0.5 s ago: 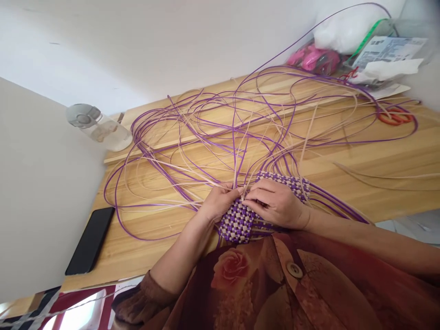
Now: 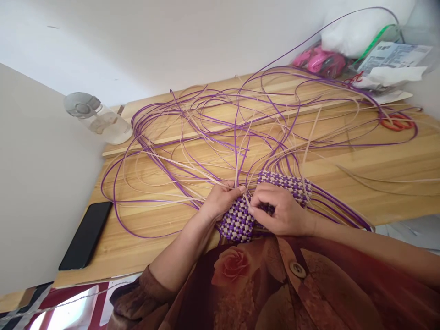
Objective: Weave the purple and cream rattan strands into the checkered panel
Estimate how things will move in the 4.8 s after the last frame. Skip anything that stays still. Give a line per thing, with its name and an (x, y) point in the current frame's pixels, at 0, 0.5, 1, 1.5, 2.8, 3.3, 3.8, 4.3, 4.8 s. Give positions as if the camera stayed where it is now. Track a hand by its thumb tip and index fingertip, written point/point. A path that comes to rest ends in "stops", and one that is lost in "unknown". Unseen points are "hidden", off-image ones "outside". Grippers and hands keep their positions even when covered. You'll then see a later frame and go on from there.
cream rattan strand: (247, 202) (248, 209) (251, 209) (249, 212) (251, 189) (288, 142) (293, 116) hidden hidden
purple rattan strand: hidden hidden hidden hidden hidden hidden hidden (241, 175) (250, 169)
left hand: (250, 188)/(251, 193) (248, 188)/(248, 196) (252, 192)/(247, 203) (251, 193)/(249, 202) (254, 198)/(252, 199) (250, 204)/(248, 204) (247, 204)/(252, 198) (247, 201)/(239, 195) (248, 201)/(240, 196)
right hand: (253, 208)/(256, 212) (253, 217)/(255, 220) (253, 217)/(257, 220) (251, 223)/(254, 224) (246, 182)/(253, 187) (291, 122)/(300, 126) (303, 70)/(319, 92) (246, 169)/(255, 175) (255, 163)/(249, 161)

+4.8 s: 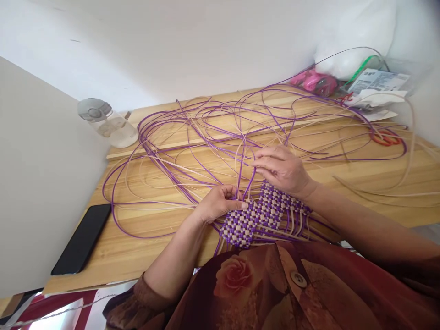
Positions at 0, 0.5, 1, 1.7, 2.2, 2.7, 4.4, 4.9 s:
purple rattan strand: (252, 176) (248, 190) (246, 189) (247, 191) (246, 192) (246, 206) (266, 194) (259, 184)
left hand: (250, 207)/(242, 202) (250, 203)/(248, 205) (251, 203)/(248, 203) (251, 204)/(245, 206) (252, 206)/(248, 204) (251, 202)/(248, 196) (251, 196)/(250, 204) (253, 203)/(249, 205)
right hand: (257, 170)/(251, 168) (256, 205)/(253, 211) (254, 194)/(243, 192) (248, 190)/(241, 195) (241, 185)/(244, 189) (256, 205)/(265, 213) (249, 196)/(251, 199) unknown

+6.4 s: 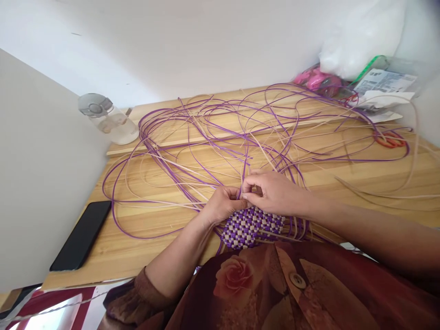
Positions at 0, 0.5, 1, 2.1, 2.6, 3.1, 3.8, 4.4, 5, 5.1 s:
purple and cream woven rattan panel: (261, 219) (264, 213) (264, 214) (260, 217) (263, 213) (261, 212) (260, 215) (262, 214) (269, 219) (270, 219)
purple rattan strand: (254, 174) (254, 174) (254, 174) (246, 195) (243, 204) (246, 219) (248, 223) (254, 225) (255, 198) (255, 198)
left hand: (255, 205)/(245, 207) (257, 204)/(247, 208) (255, 204)/(251, 207) (250, 199)/(249, 201) (252, 196)/(248, 199) (243, 194)/(239, 206) (247, 198)/(238, 211) (244, 197)/(238, 212) (255, 194)/(254, 197) (258, 195)/(257, 199)

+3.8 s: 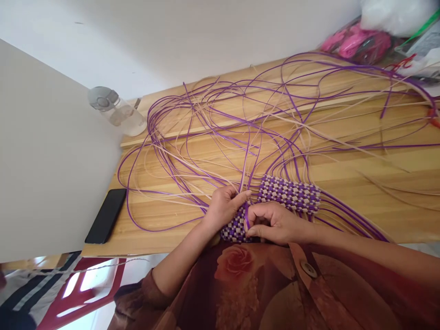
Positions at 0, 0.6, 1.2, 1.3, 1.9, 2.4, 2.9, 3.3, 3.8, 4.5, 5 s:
purple and cream woven rattan panel: (263, 209) (265, 208) (272, 215) (272, 215) (271, 209) (266, 213) (267, 209) (265, 209) stops
purple rattan strand: (247, 217) (253, 220) (258, 191) (258, 191) hidden hidden hidden hidden hidden hidden hidden
cream rattan strand: hidden hidden hidden hidden (255, 177) (253, 173) (258, 173) (249, 182) (245, 186) (255, 171) (248, 182)
left hand: (249, 191)/(240, 204) (245, 190)/(239, 205) (257, 188)/(257, 191) (260, 189)/(260, 193) (246, 206)/(248, 184) (251, 199)/(246, 192) (250, 198)/(246, 193) (249, 196)/(247, 199) (254, 200)/(250, 197) stops
right hand: (248, 232)/(252, 231) (249, 211)/(254, 215) (247, 185)/(254, 189) (249, 180)/(257, 185) (256, 170)/(266, 179) (251, 177)/(258, 185) (267, 163)/(258, 160) (258, 194)/(250, 199) (255, 200)/(241, 186) (265, 180)/(265, 186) (258, 177)/(255, 179)

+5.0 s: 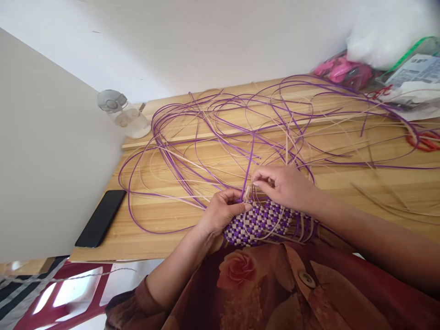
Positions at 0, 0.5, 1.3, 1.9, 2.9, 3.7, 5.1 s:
cream rattan strand: (250, 188) (252, 196) (248, 201) (248, 201) (254, 202) (255, 199) (256, 173)
left hand: (253, 207)/(249, 202) (255, 201)/(249, 200) (252, 201)/(245, 206) (252, 198)/(245, 205) (253, 204)/(243, 206) (251, 205)/(245, 205) (250, 202)/(245, 205)
right hand: (259, 184)/(257, 186) (257, 202)/(265, 212) (255, 219)/(244, 213) (249, 234)/(254, 236) (254, 191)/(252, 195) (254, 197)/(253, 195) (261, 155)/(266, 156)

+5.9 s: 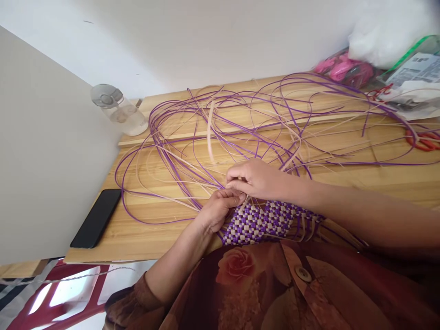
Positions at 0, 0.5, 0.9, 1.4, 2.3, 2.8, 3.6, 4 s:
cream rattan strand: (227, 184) (245, 198) (243, 202) (246, 207) (244, 225) (244, 226) (250, 193) (273, 167)
right hand: (231, 186)/(234, 191) (247, 216)/(242, 212) (246, 221)/(244, 226) (255, 219)/(249, 214) (245, 246)/(244, 246) (246, 240)/(246, 242) (250, 185)/(257, 190) (289, 146)/(289, 151)

